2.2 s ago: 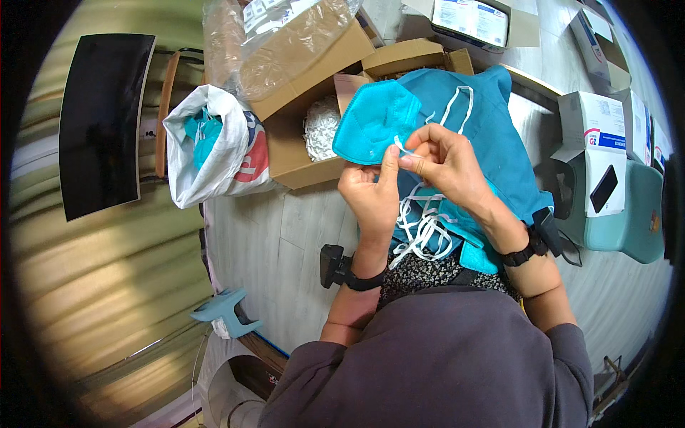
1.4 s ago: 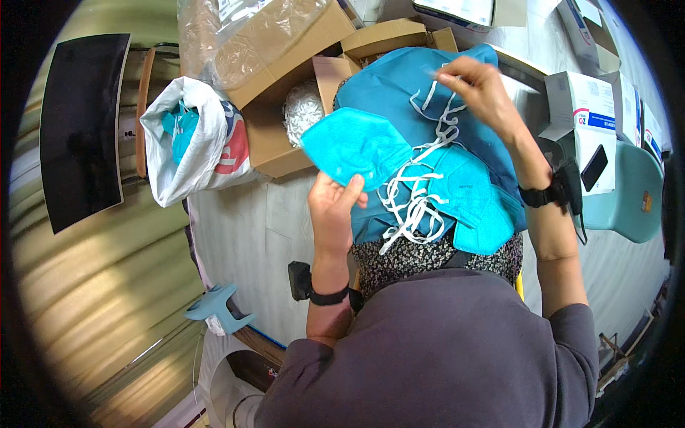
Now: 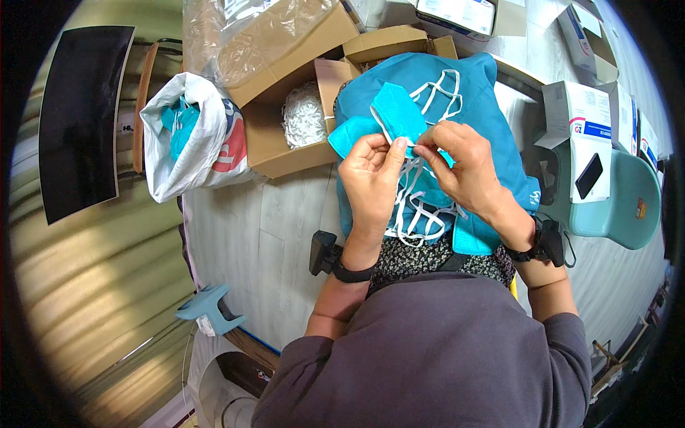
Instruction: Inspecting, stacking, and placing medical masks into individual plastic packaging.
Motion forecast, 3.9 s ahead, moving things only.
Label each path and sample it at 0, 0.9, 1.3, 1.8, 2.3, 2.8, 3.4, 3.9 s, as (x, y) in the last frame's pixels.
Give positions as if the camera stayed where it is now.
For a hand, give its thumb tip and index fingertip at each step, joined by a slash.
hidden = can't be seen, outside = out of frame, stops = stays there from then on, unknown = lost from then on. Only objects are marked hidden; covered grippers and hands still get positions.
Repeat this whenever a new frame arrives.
turquoise folded face mask: (398, 113) (378, 136) (364, 132) (370, 145) (387, 148) (417, 136) (384, 157) (363, 127)
left hand: (401, 141)/(396, 136) (373, 157)/(363, 146) (383, 151)/(360, 132) (396, 157)/(380, 144) (389, 162)/(387, 140) (403, 165)/(394, 152) (381, 183)/(377, 181) (377, 157)/(369, 149)
right hand: (419, 154)/(431, 147) (400, 174)/(413, 146) (396, 173)/(405, 118) (422, 132)/(429, 128) (446, 113)/(435, 72) (423, 127)/(426, 119) (453, 89)/(454, 87) (404, 161)/(405, 152)

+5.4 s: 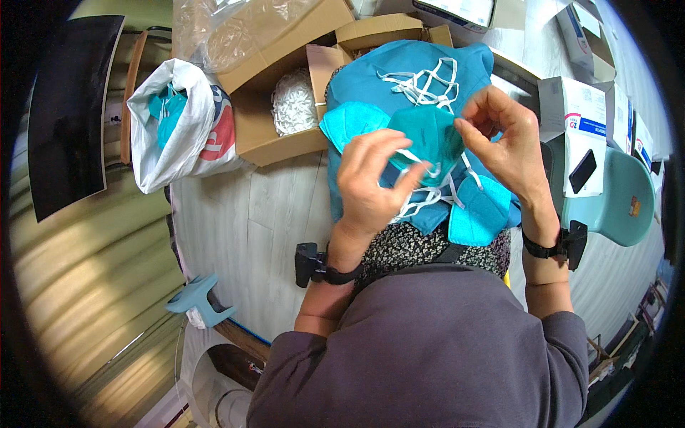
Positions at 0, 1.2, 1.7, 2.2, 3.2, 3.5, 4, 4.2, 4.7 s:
turquoise folded face mask: (426, 139) (384, 136) (370, 128) (391, 131) (421, 133) (411, 142) (387, 106) (376, 121) (370, 135)
left hand: (417, 163)/(406, 145) (403, 152)/(410, 146) (408, 140)/(401, 132) (380, 147)/(391, 129) (399, 149)/(394, 145) (389, 157)/(385, 147) (379, 137)/(371, 134) (379, 148)/(368, 147) (357, 158)/(329, 144)
right hand: (462, 122)/(473, 122) (477, 73)/(471, 69) (412, 147)/(417, 138) (443, 106)/(431, 63) (415, 123)/(426, 106) (437, 102)/(432, 98) (395, 152)/(400, 142) (422, 130)/(416, 126) (481, 145)/(495, 144)

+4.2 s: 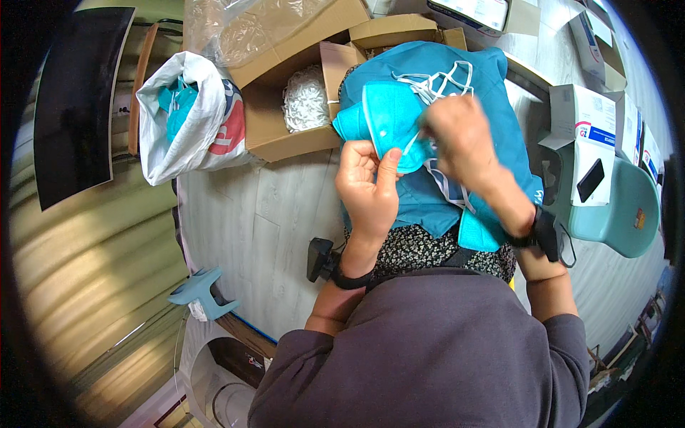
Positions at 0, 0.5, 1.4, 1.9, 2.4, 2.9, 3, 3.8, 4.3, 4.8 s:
turquoise folded face mask: (394, 123) (385, 136) (382, 135) (382, 135) (382, 135) (382, 135) (382, 135) (382, 135) hidden hidden
turquoise folded face mask: (481, 229) (481, 229) (501, 194) (496, 150) (451, 78) (443, 128) (444, 128) (477, 203) (361, 144) hidden
bunch of white elastic straps: (441, 86) (441, 86) (441, 86) (441, 86) (441, 86) (441, 86) (441, 86) (441, 86) (435, 107) (422, 152)
left hand: (395, 150)/(384, 148) (370, 158)/(342, 143) (477, 187)/(469, 177) (457, 162)/(453, 175) (422, 122)/(418, 118) (435, 144)/(428, 138) (436, 151)/(431, 144) (428, 198)/(435, 188) (356, 141)/(344, 134) (340, 145)/(310, 129)
right hand: (437, 133)/(432, 129) (494, 151)/(508, 151) (480, 168)/(487, 165) (479, 77)/(482, 82) (492, 100)/(484, 99) (478, 110)/(478, 106) (485, 97)/(483, 93) (458, 194)/(459, 184) (450, 105)/(457, 74) (441, 177)/(427, 156)

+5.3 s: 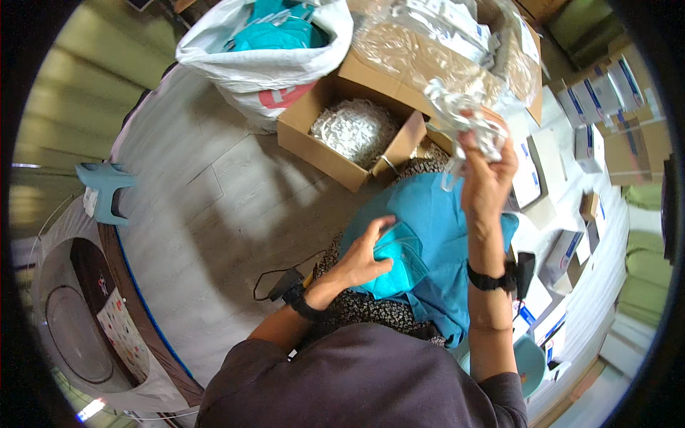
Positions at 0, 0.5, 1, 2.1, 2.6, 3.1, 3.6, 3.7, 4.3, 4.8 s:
stack of turquoise masks: (393, 260) (366, 185) hidden hidden hidden hidden hidden hidden hidden hidden
stack of white mask packets: hidden hidden hidden (512, 161) (518, 162) (491, 224) (451, 276) (452, 271) (443, 262) (470, 233)
white printed mask packet: hidden hidden hidden (509, 163) (516, 163) (499, 235) (459, 285) (461, 280) (450, 268) (457, 294)
left hand: (390, 259)/(392, 224) (352, 193)/(353, 169) (375, 85)/(352, 66) (432, 190)/(431, 153) (436, 190)/(434, 154) (430, 194)/(431, 165) (357, 250)/(345, 225) (341, 244)/(332, 233) (448, 253)/(450, 234) (463, 272)/(463, 264)
right hand: (463, 132)/(471, 113) (462, 195)/(464, 186) (503, 236)/(500, 235) (497, 164)/(507, 183) (511, 168)/(511, 170) (493, 249)/(493, 236) (447, 301)/(449, 289) (450, 297)/(452, 283) (434, 284)/(428, 274) (494, 286)/(507, 279)

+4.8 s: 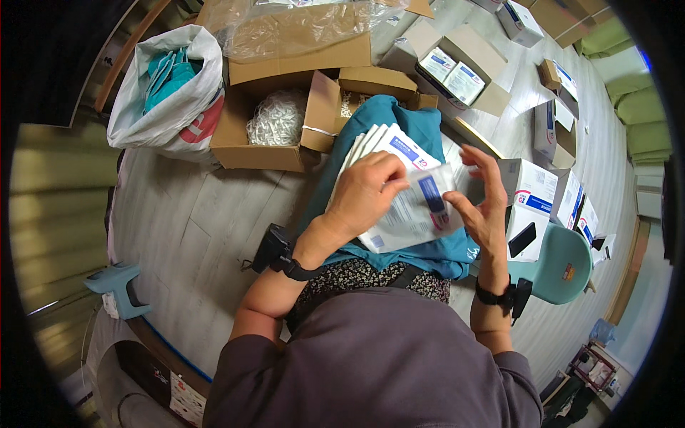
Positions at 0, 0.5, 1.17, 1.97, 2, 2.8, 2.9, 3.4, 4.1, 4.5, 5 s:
white printed mask packet: (407, 153) (407, 153) (382, 197) (410, 220) (409, 220) hidden hidden hidden hidden hidden hidden
white printed mask packet: hidden hidden (413, 146) (413, 146) (413, 146) (382, 193) (383, 189) (400, 207) (451, 238) hidden hidden
white printed mask packet: hidden hidden hidden hidden hidden hidden hidden hidden hidden (371, 181) (388, 203)
left hand: (405, 184)/(399, 176) (424, 187)/(415, 188) (382, 150)/(371, 151) (415, 179)/(404, 179) (413, 180)/(402, 180) (375, 139)/(365, 129) (376, 146)/(366, 135) (405, 160)/(400, 151) (402, 198)/(392, 206) (382, 131)/(370, 136) (401, 141)/(394, 116)
right hand: (448, 181)/(461, 168) (422, 169)/(429, 177) (420, 154)/(433, 144) (419, 161)/(426, 165) (416, 160)/(425, 165) (417, 161)/(422, 164) (415, 161)/(423, 159) (409, 145)/(408, 144) (428, 165)/(433, 166) (401, 106)/(409, 112) (407, 144)/(406, 136)

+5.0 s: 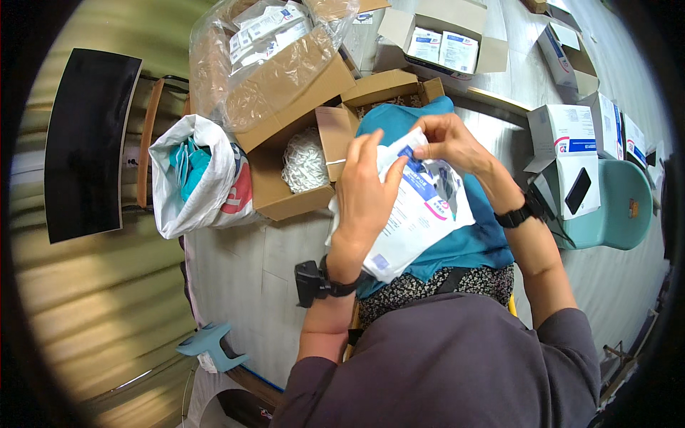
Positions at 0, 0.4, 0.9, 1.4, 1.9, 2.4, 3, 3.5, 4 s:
white printed mask packet: (412, 219) (410, 231) (454, 241) hidden hidden hidden hidden hidden hidden
white printed mask packet: hidden hidden (399, 181) (390, 231) (409, 230) (424, 232) (395, 237) hidden hidden
white printed mask packet: hidden hidden hidden (400, 161) (402, 169) (386, 164) (386, 164) (403, 214) (412, 226)
left hand: (401, 157)/(383, 136) (417, 180)/(403, 184) (451, 232)/(443, 234) (375, 172)/(371, 184) (395, 174)/(384, 172) (421, 178)/(416, 182) (381, 175)/(371, 190) (382, 162)/(349, 144) (407, 170)/(402, 176)
right hand: (413, 153)/(409, 145) (417, 168)/(421, 165) (424, 163)/(432, 167) (444, 214)/(439, 209) (387, 155)/(389, 143) (414, 167)/(427, 168) (428, 158)/(437, 156) (369, 154)/(372, 152) (401, 159)/(412, 156)

